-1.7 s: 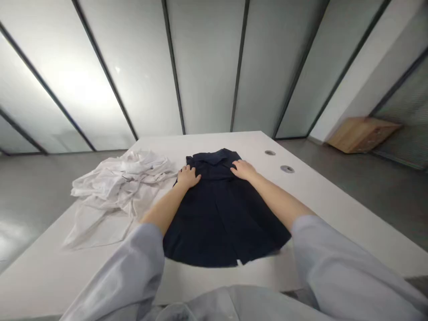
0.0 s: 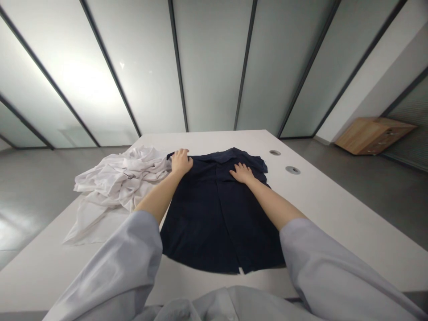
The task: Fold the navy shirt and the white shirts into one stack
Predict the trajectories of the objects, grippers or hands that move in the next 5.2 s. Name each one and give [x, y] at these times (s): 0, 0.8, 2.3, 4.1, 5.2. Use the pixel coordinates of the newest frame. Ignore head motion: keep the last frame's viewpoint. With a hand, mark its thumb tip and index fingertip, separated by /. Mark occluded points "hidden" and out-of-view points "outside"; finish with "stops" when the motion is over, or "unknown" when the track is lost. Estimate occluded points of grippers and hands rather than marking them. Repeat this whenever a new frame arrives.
left hand: [190, 159]/[189, 152] [209, 169]/[211, 157] [214, 173]/[209, 168] [206, 177]/[201, 173] [206, 178]/[202, 174]
right hand: [230, 171]/[234, 165] [233, 163]/[235, 153] [229, 169]/[234, 163] unknown

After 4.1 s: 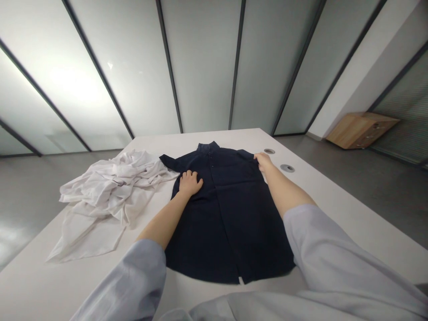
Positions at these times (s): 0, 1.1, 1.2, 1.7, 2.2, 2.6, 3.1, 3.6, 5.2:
navy shirt: [224, 212] [224, 213] [225, 212] [222, 214] [222, 213] [220, 213] [219, 210] [220, 211] [215, 216]
left hand: [201, 179]/[196, 176] [202, 180]/[197, 176] [202, 180]/[197, 176] [202, 180]/[197, 176] [202, 180]/[198, 175] [204, 180]/[197, 173] [203, 183]/[195, 175] [200, 180]/[193, 175] [173, 162]/[172, 162]

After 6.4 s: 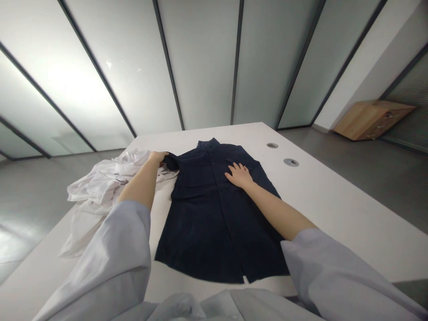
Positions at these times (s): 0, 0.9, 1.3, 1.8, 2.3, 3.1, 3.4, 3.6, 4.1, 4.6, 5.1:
navy shirt: [218, 211] [218, 211] [218, 211] [219, 210] [222, 211] [222, 214] [223, 217] [223, 218] [222, 219] [223, 223] [224, 222]

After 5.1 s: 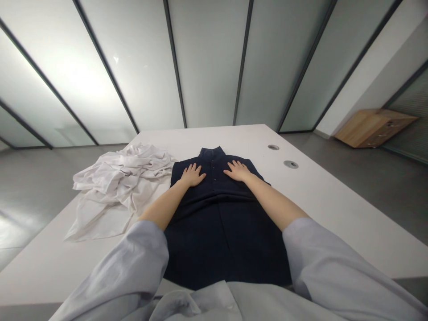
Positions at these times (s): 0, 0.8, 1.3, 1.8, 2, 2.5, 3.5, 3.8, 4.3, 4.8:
navy shirt: [222, 219] [218, 221] [219, 221] [219, 222] [218, 222] [219, 222] [222, 221] [222, 213] [223, 212] [220, 198]
left hand: [205, 174]/[200, 166] [200, 164]/[200, 164] [195, 153]/[200, 156] [202, 156]/[199, 151] [197, 158]/[198, 158] [205, 162]/[198, 156] [207, 186]/[196, 178] [206, 173]/[196, 166] [209, 183]/[200, 175] unknown

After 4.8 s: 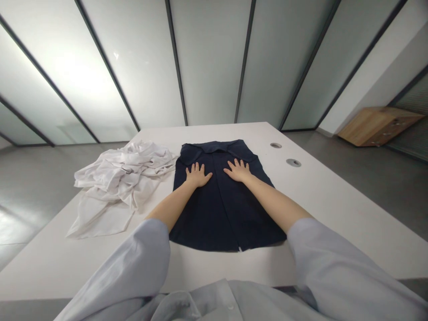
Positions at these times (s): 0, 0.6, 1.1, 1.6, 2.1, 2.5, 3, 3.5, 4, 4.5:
navy shirt: [221, 196] [221, 190] [220, 183] [219, 175] [219, 175] [219, 169] stops
right hand: [224, 169]/[228, 162] [226, 174]/[231, 166] [226, 169]/[233, 162] [227, 163]/[231, 159] [228, 177]/[231, 169] [225, 170]/[229, 164] [228, 177]/[229, 171] [231, 180]/[233, 181] [225, 185]/[224, 186] [222, 195]/[223, 188]

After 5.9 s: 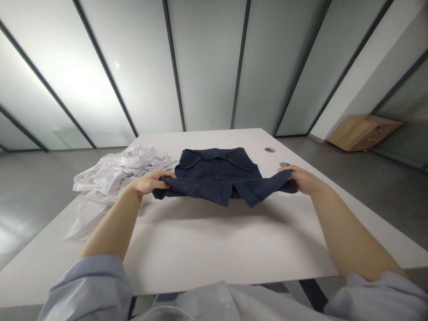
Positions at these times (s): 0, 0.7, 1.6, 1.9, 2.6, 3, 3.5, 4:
left hand: [170, 189]/[173, 185] [188, 161]/[181, 154] [189, 169]/[181, 161] [210, 172]/[206, 162] [197, 172]/[190, 166] [212, 177]/[209, 169] [206, 184]/[200, 174] [199, 181]/[196, 172]
right hand: [280, 175]/[278, 176] [245, 157]/[247, 156] [243, 165]/[249, 161] [221, 165]/[222, 157] [239, 169]/[244, 164] [223, 170]/[226, 164] [232, 178]/[236, 170] [237, 172]/[242, 167]

